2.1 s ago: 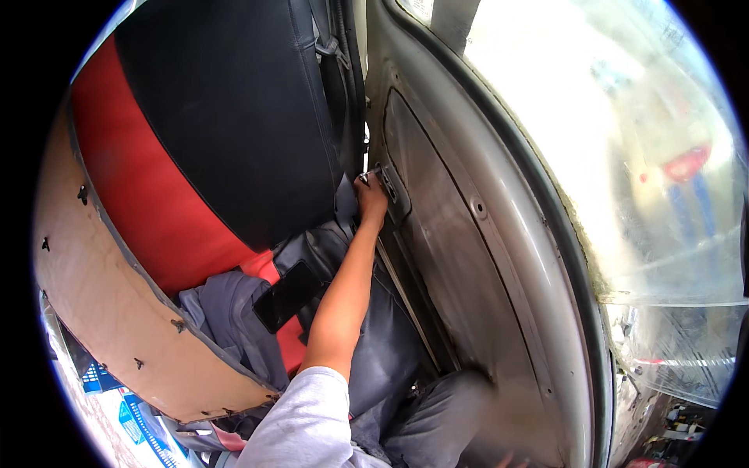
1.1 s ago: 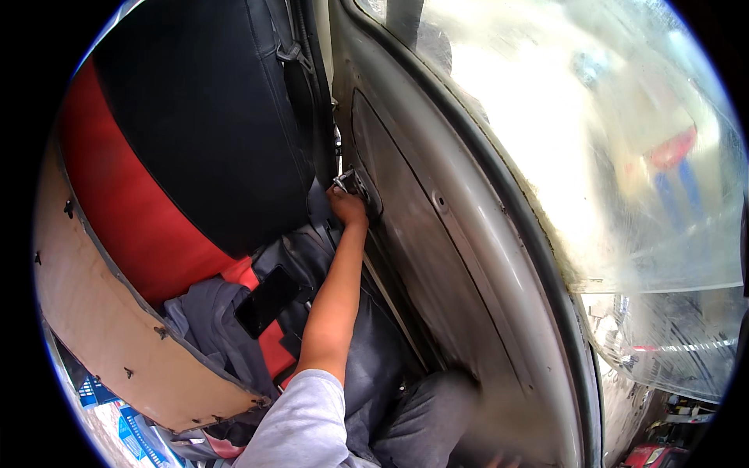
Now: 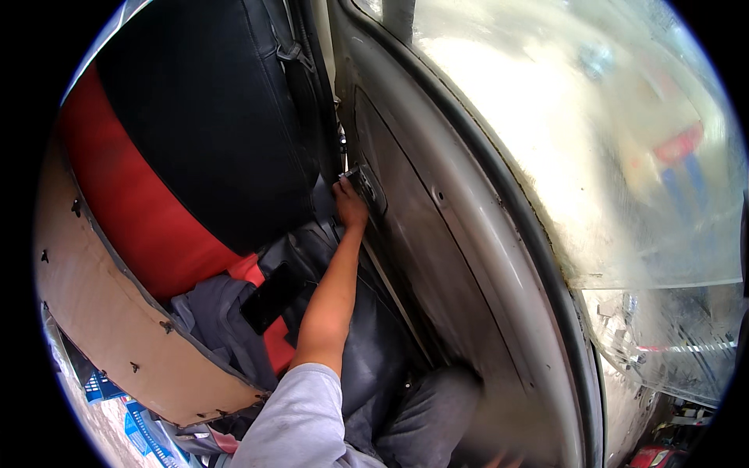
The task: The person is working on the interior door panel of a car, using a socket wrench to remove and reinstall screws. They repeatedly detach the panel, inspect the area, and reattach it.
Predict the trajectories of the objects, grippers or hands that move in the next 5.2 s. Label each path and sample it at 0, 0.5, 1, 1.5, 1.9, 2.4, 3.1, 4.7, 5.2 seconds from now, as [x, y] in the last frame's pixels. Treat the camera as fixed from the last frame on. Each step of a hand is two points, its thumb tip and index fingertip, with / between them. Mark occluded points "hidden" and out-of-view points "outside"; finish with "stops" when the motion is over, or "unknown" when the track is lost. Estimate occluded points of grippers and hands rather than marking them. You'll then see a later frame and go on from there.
right hand: [502, 447]/[518, 448] [501, 447]/[515, 449] [501, 448]/[515, 450] [501, 447]/[516, 449] [501, 447]/[516, 449] [502, 446]/[517, 447] [500, 432]/[514, 431] unknown

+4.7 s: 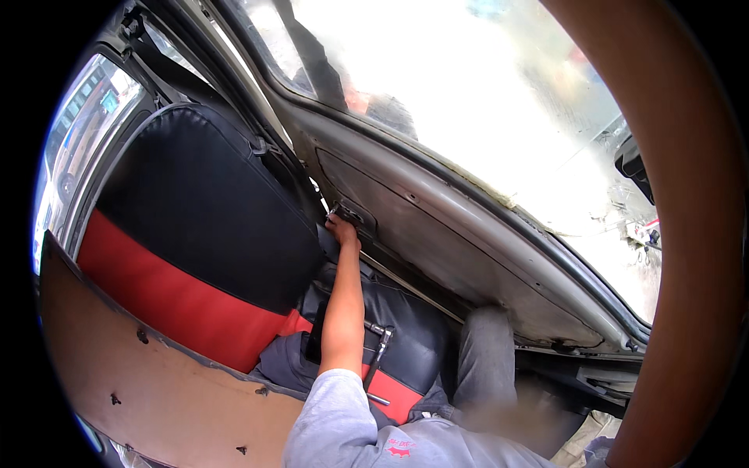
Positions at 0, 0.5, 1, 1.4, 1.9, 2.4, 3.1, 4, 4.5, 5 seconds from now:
socket wrench with dark handle: [334, 216] [329, 214] [324, 213] [320, 212] [315, 210] [314, 211] [317, 211] [317, 213] [324, 215] [325, 216]
left hand: [327, 214]/[332, 216] [327, 214]/[334, 215] [328, 219]/[338, 217] [315, 208]/[326, 207] [311, 207]/[327, 208] [312, 207]/[327, 206] [315, 207]/[328, 206] [338, 232]/[327, 224] [332, 219]/[323, 217] [334, 222]/[322, 216]

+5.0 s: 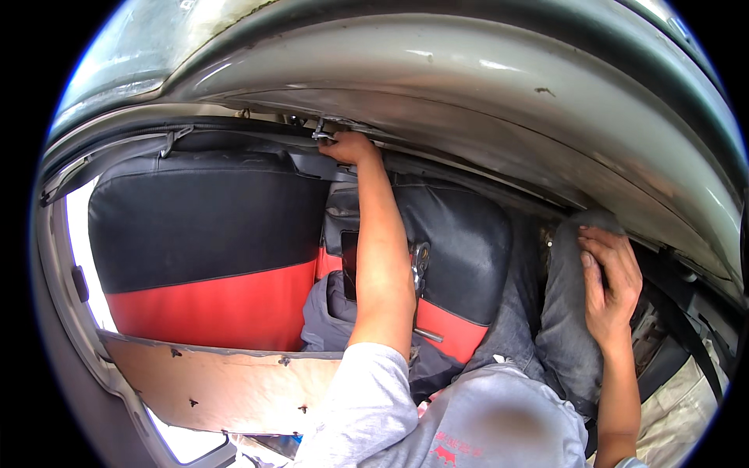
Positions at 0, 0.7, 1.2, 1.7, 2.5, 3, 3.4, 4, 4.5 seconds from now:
socket wrench with dark handle: [322, 136] [326, 133] [319, 133] [325, 135] [329, 131] [331, 129] [325, 132] [331, 128] [349, 121]
left hand: [335, 136]/[321, 137] [358, 141]/[348, 142] [324, 118]/[322, 121] [338, 128]/[327, 131] [316, 136]/[328, 138] [319, 132]/[336, 134] [315, 134]/[326, 138] [320, 129]/[340, 126] [346, 114]/[356, 116]
right hand: [588, 253]/[589, 245] [594, 249]/[594, 241] [587, 247]/[584, 239] [585, 243]/[583, 235] [583, 236]/[578, 230] [583, 234]/[580, 227] [579, 233]/[575, 225] [579, 233]/[576, 226] [579, 226]/[576, 221]

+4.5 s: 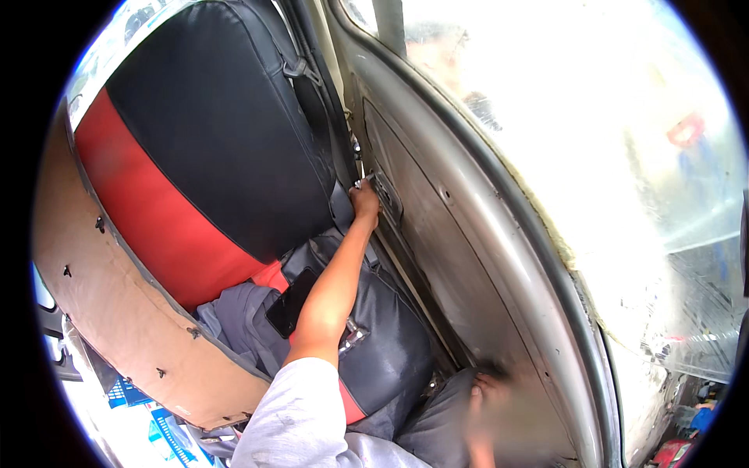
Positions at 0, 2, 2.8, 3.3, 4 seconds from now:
socket wrench with dark handle: [359, 185] [335, 185] [350, 188] [356, 204] [410, 316]
left hand: [363, 178]/[366, 185] [343, 178]/[353, 184] [354, 186]/[354, 188] [359, 196]/[363, 201] [405, 271]/[422, 274]
right hand: [478, 390]/[477, 385] [352, 214]/[359, 204] [358, 220]/[365, 217] [394, 271]/[405, 247] outside/[578, 464]

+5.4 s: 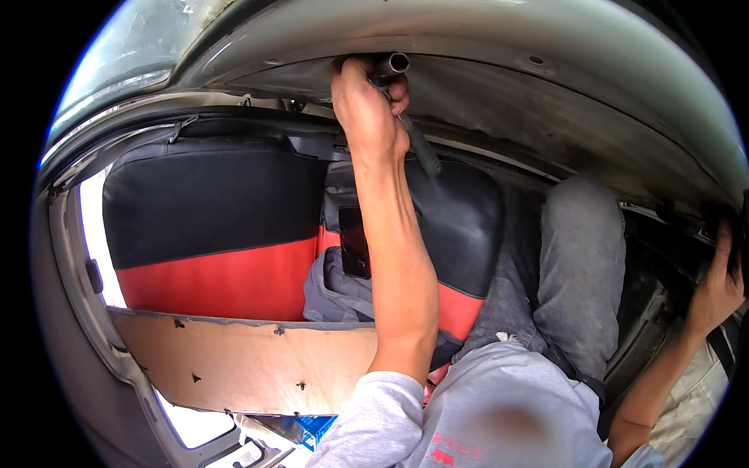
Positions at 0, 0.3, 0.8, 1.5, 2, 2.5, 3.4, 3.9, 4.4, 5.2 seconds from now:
socket wrench with dark handle: [400, 113] [386, 98] [364, 99] [364, 92] [375, 93] [373, 87] [352, 73] [370, 103] [430, 166] [409, 138]
gray sliding van door: [515, 41] [495, 18] [501, 45] [477, 36] [480, 42] [486, 35] [449, 17] [468, 26] [515, 71] [502, 90]
left hand: [362, 58]/[378, 49] [348, 46]/[360, 41] [328, 52]/[338, 49] [323, 52]/[325, 42] [334, 48]/[330, 38] [297, 36]/[339, 28] [258, 37]/[305, 22] [287, 33]/[342, 33] [344, 84]/[386, 72] [329, 77]/[366, 63]
right hand: [722, 218]/[722, 204] [705, 195]/[706, 181] [659, 201]/[670, 172] [615, 153]/[607, 124] [629, 177]/[625, 151] [587, 158]/[590, 154] [588, 157]/[589, 145] [618, 192]/[619, 178] [653, 245]/[655, 226] [666, 232]/[681, 221]

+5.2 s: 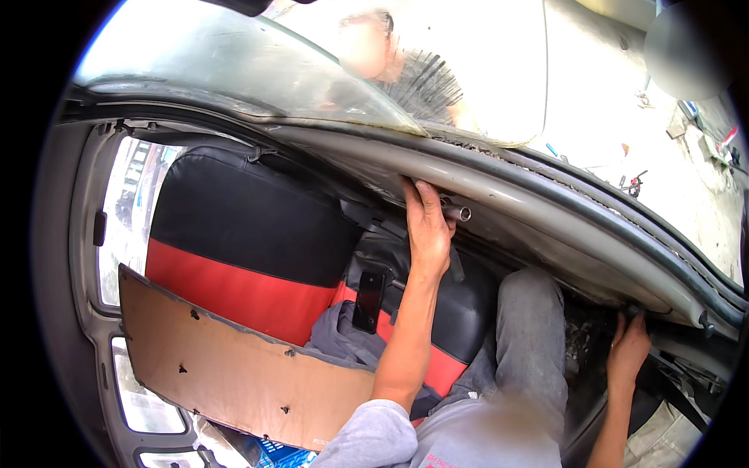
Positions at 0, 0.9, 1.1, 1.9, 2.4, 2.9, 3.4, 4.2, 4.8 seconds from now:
socket wrench with dark handle: [451, 230] [430, 201] [403, 177] [443, 186] [461, 225] [459, 217] [455, 216] [423, 177] [452, 204]
gray sliding van door: [515, 199] [511, 174] [493, 143] [507, 159] [511, 192] [521, 193] [521, 190] [498, 148] [510, 172]
left hand: [417, 178]/[434, 171] [389, 145]/[376, 145] [360, 117]/[361, 120] [402, 145]/[391, 138] [425, 178]/[403, 168] [419, 169]/[392, 162] [414, 160]/[394, 154] [379, 127]/[404, 129] [410, 152]/[400, 150]
right hand: [624, 316]/[638, 306] [608, 292]/[623, 284] [584, 261]/[601, 248] [617, 294]/[633, 281] [629, 313]/[648, 303] [617, 303]/[633, 301] [613, 300]/[629, 297] [600, 275]/[615, 264] [621, 305]/[638, 293]

